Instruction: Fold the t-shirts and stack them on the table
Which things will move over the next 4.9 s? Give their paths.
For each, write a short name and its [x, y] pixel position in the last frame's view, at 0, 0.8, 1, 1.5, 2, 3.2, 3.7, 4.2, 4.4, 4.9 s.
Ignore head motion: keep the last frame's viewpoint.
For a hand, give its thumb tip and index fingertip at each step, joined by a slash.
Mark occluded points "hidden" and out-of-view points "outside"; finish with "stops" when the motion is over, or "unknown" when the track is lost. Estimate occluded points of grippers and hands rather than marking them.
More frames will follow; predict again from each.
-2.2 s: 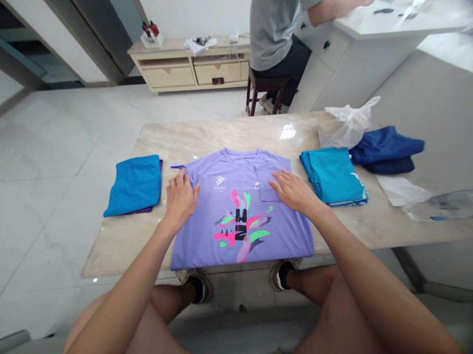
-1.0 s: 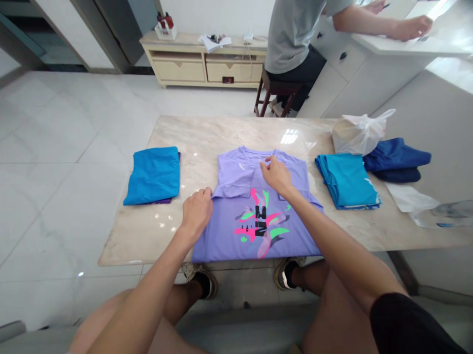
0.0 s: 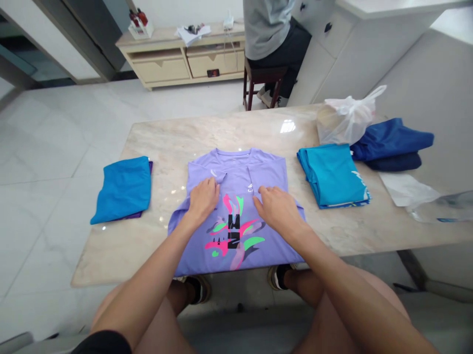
lavender printed t-shirt: [236, 211] [237, 212] [236, 212] [235, 212] [234, 212] [234, 211] [232, 227] [234, 234] [233, 235] [233, 238]
left hand: [219, 186]/[216, 187] [219, 185]/[217, 178] [217, 200]/[213, 183] [218, 211]/[222, 194] [217, 218]/[221, 204] [216, 205]/[217, 188] [211, 233]/[213, 212] [188, 213]/[182, 204] [190, 214]/[181, 202] [193, 217]/[188, 215]
right hand: [256, 197]/[261, 198] [247, 197]/[253, 196] [252, 198]/[258, 197] [264, 206]/[262, 200] [254, 199]/[255, 199] [263, 188]/[264, 173] [262, 211]/[266, 193] [276, 204]/[278, 190] [274, 205]/[276, 192] [272, 209]/[274, 204]

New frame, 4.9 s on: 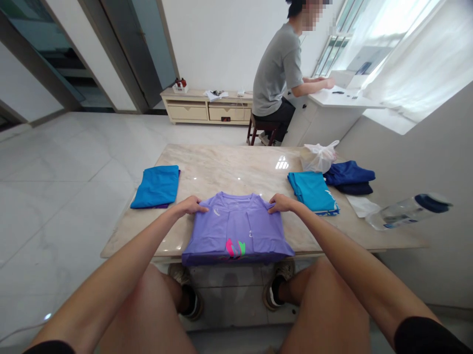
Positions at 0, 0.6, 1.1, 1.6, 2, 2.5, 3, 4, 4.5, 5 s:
lavender printed t-shirt: [238, 234] [235, 207] [234, 216] [236, 225] [236, 224] [236, 216] [239, 208] [240, 211] [244, 224] [228, 222]
left hand: [209, 211]/[204, 212] [204, 155]/[200, 154] [194, 200]/[195, 198] [181, 235]/[186, 236] [194, 241]/[194, 235] [209, 212]/[207, 198] [214, 201]/[216, 193] [284, 227]/[279, 227] [292, 251]/[291, 257] [246, 236]/[247, 244]
right hand: [269, 213]/[271, 210] [264, 154]/[265, 154] [277, 199]/[274, 200] [293, 233]/[288, 233] [293, 230]/[287, 227] [266, 212]/[267, 198] [270, 199]/[270, 195] [292, 198]/[290, 201] [287, 213]/[291, 213] unknown

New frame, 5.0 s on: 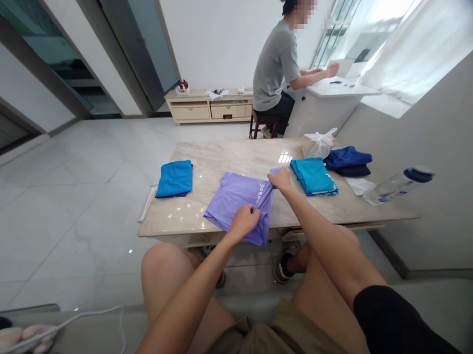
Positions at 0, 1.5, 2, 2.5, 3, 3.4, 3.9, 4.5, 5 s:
lavender printed t-shirt: [240, 202] [239, 203] [228, 198] [222, 200] [223, 200] [227, 183] [232, 200] [231, 211] [233, 203]
left hand: [256, 211]/[257, 218] [230, 198]/[234, 191] [216, 191]/[214, 187] [208, 193]/[203, 193] [213, 186]/[211, 190] [208, 179]/[206, 180] [210, 185]/[202, 192] [229, 231]/[226, 224] [220, 204]/[221, 204]

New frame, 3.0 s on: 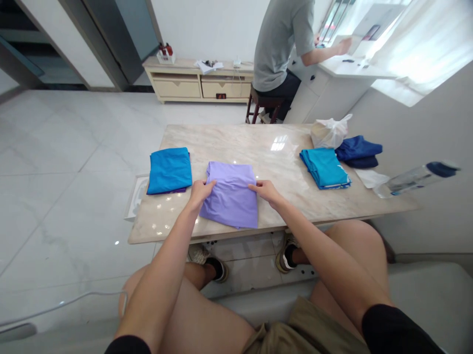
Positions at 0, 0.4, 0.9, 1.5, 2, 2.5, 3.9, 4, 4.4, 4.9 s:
lavender printed t-shirt: [231, 195] [241, 178] [247, 197] [240, 207] [242, 199] [241, 199] [200, 172] [185, 157] [165, 165] [169, 168]
left hand: [219, 180]/[215, 183] [220, 173]/[215, 173] [223, 181]/[212, 189] [241, 230]/[236, 223] [229, 201]/[229, 200] [228, 201]/[227, 200] [146, 177]/[154, 181] [140, 178]/[148, 180] [122, 180]/[126, 184] [161, 170]/[164, 175]
right hand: [244, 185]/[249, 189] [270, 165]/[271, 166] [270, 165]/[273, 169] [249, 204]/[244, 193] [264, 202]/[262, 200] [259, 198]/[263, 198] [201, 153]/[205, 160] [184, 135]/[191, 143] [178, 166]/[180, 170] [225, 190]/[226, 187]

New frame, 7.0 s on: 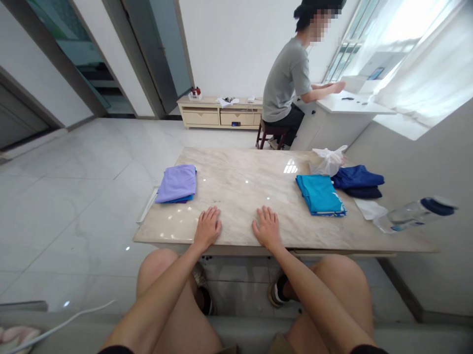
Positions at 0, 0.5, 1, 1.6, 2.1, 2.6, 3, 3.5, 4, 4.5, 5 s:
turquoise t-shirt: [320, 195] [320, 195] [320, 195] [320, 195] [320, 195] [320, 195] [320, 195] [314, 187] [278, 160] [228, 178] [232, 186]
left hand: [218, 221]/[220, 211] [218, 221]/[220, 211] [218, 221]/[220, 211] [217, 220]/[220, 211] [222, 221]/[220, 210] [230, 226]/[223, 213] [237, 234]/[236, 229] [255, 223]/[252, 219] [242, 177]/[240, 179] [229, 172]/[227, 172] [238, 178]/[234, 179]
right hand: [255, 221]/[257, 210] [255, 221]/[258, 210] [254, 221]/[257, 210] [253, 221]/[257, 209] [253, 221]/[257, 209] [252, 222]/[256, 209] [311, 200]/[314, 192] [323, 194]/[323, 196] [305, 152]/[299, 156] [238, 174]/[239, 174] [236, 183]/[242, 183]

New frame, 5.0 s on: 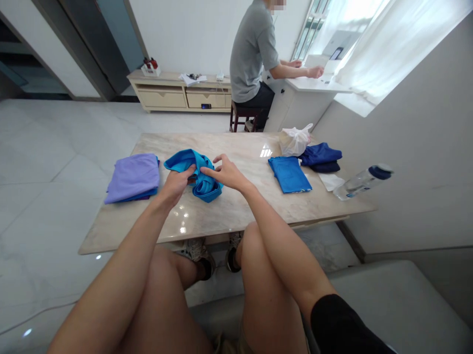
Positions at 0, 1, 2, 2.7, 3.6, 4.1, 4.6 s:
turquoise t-shirt: [197, 173] [213, 177] [212, 202] [205, 207] [211, 214] [208, 209] [212, 200]
left hand: [201, 163]/[198, 166] [135, 164]/[126, 161] [211, 168]/[210, 170] [202, 204]/[191, 200] [188, 168]/[184, 175] [184, 167]/[188, 178] [162, 177]/[163, 184]
right hand: [200, 169]/[209, 170] [301, 154]/[294, 146] [226, 157]/[231, 166] [241, 173]/[235, 169] [224, 195]/[234, 201] [224, 205]/[224, 200] [255, 165]/[248, 160]

